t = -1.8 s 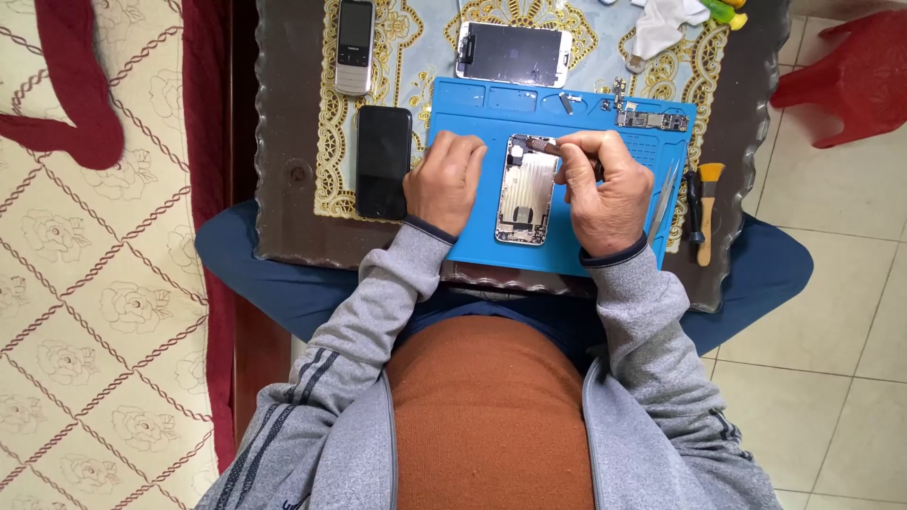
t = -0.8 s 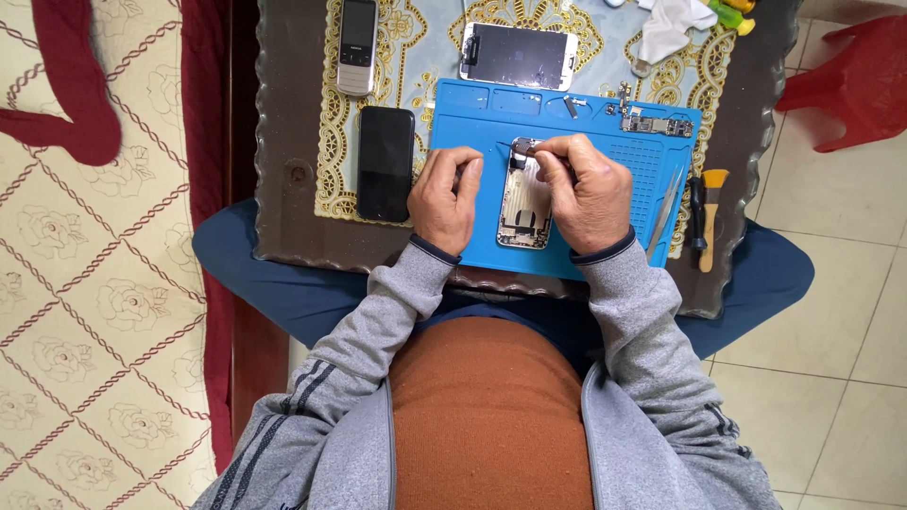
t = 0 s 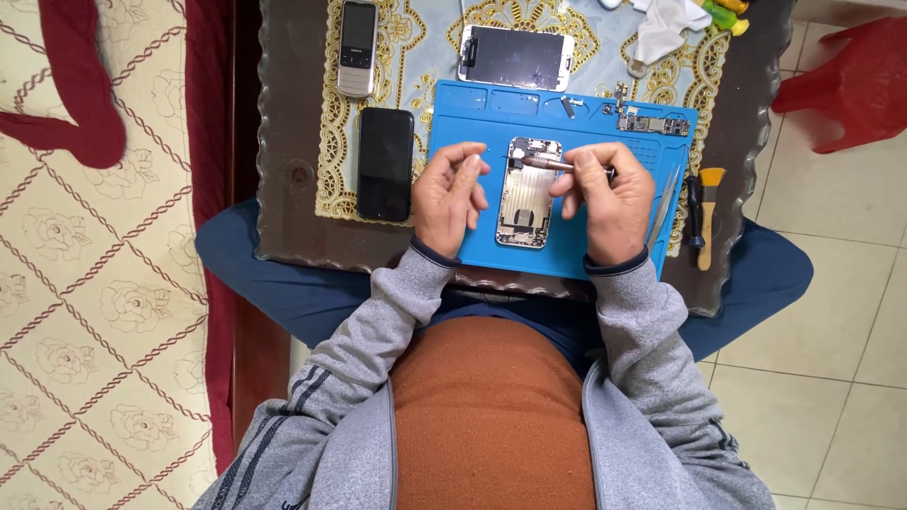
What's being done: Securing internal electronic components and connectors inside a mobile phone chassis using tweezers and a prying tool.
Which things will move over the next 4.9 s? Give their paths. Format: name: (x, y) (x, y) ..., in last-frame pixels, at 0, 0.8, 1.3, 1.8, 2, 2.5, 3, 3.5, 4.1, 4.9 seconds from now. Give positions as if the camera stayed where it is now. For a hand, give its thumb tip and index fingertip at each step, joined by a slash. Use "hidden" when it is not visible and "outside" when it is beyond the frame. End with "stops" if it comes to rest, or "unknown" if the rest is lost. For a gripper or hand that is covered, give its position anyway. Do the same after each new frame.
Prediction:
precision screwdriver: (558, 166) (557, 173) (554, 176) (551, 175) (548, 180) (547, 180) (548, 180) (588, 162) stops
left hand: (473, 156)/(483, 148) (485, 158)/(501, 169) (490, 159)/(500, 174) (485, 158)/(498, 168) (485, 158)/(496, 168) (487, 157)/(498, 169) (485, 158)/(500, 169) (523, 245)/(522, 226) (527, 250)/(522, 237) (527, 250)/(522, 237)
right hand: (585, 151)/(569, 157) (586, 156)/(570, 166) (576, 160)/(565, 170) (555, 181)/(554, 174) (554, 184)/(551, 179) (552, 185)/(549, 179) (554, 183)/(550, 177) (591, 157)/(595, 163) (592, 147)/(596, 156) (588, 146)/(594, 156)

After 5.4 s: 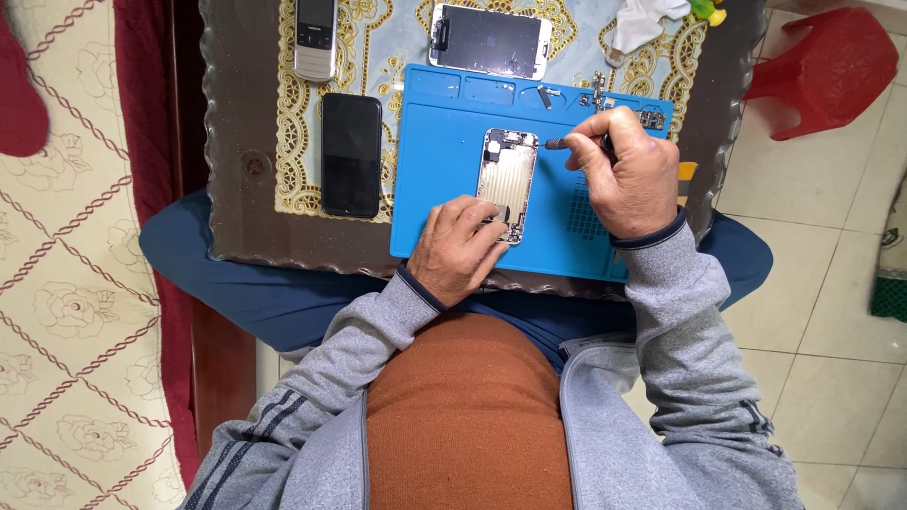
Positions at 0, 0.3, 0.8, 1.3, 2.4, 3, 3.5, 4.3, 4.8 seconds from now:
precision screwdriver: (564, 144) (561, 143) (556, 143) (566, 141) (565, 141) (560, 141) (557, 141) (564, 144) (581, 160)
right hand: (569, 131)/(573, 142) (561, 135)/(569, 142) (561, 142)/(571, 146) (566, 145)/(572, 139) (566, 142)/(573, 133) (577, 130)/(582, 123) (574, 131)/(579, 125) (580, 131)/(605, 146) (586, 160)/(586, 159)

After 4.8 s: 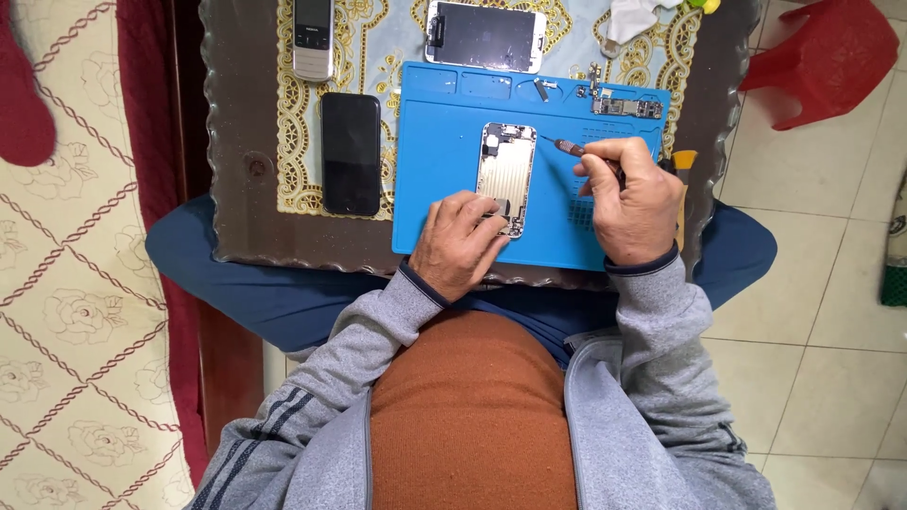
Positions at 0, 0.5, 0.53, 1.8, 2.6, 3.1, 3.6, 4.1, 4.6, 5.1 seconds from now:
precision screwdriver: (580, 152) (568, 148) (567, 148) (558, 138) (586, 152) (593, 161) (541, 137) (534, 134) (526, 131) (521, 127)
right hand: (585, 152)/(585, 151) (575, 151)/(575, 151) (575, 150)/(574, 151) (571, 134)/(577, 136) (588, 148)/(591, 151) (604, 159)/(603, 153) (544, 133)/(552, 136) (537, 130)/(543, 132) (534, 119)/(557, 122) (534, 118)/(554, 116)

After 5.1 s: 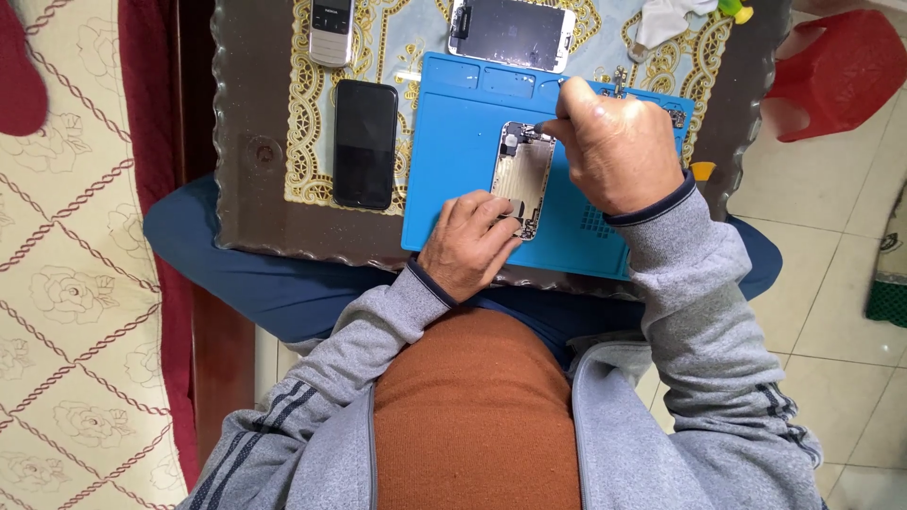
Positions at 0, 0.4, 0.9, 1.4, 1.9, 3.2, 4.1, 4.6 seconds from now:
precision screwdriver: (540, 129) (539, 130) (543, 125) (542, 127) (547, 127) (556, 130) (537, 147) (548, 144)
left hand: (515, 236)/(515, 225) (515, 236)/(514, 227) (515, 236)/(514, 226) (516, 235)/(515, 225) (515, 235)/(514, 225) (513, 235)/(513, 223) (484, 171)/(481, 147) (480, 169)/(480, 150)
right hand: (554, 121)/(575, 120) (558, 125)/(559, 127) (559, 117)/(552, 101) (553, 102)/(559, 89) (564, 111)/(552, 95) (570, 118)/(565, 99) (546, 126)/(536, 135) (558, 131)/(551, 141)

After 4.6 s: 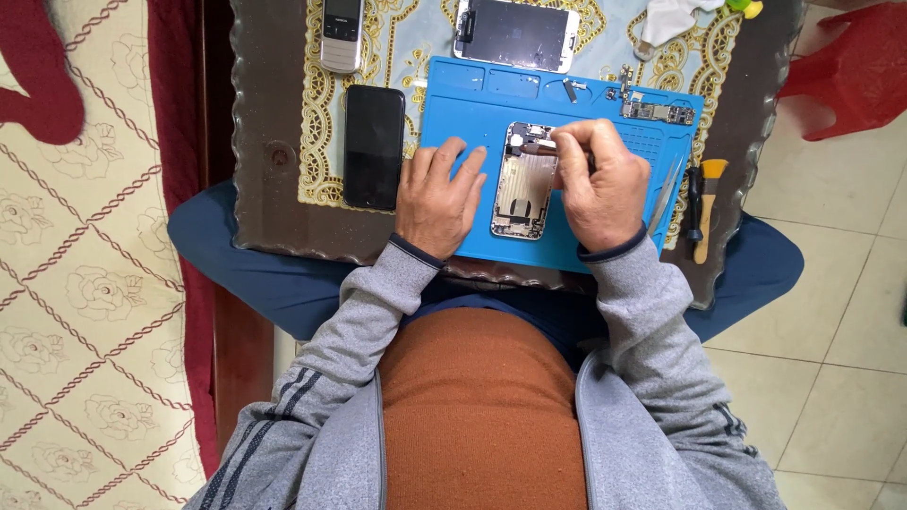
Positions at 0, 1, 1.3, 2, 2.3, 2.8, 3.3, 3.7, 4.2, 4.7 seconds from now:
precision screwdriver: (550, 144) (592, 150) (591, 150) (577, 139) stops
left hand: (483, 169)/(482, 150) (512, 236)/(507, 199) stops
right hand: (560, 131)/(553, 141) (604, 149)/(601, 149) (601, 148)/(598, 150) (585, 127)/(601, 140) (588, 119)/(589, 109) (603, 129)/(586, 96) stops

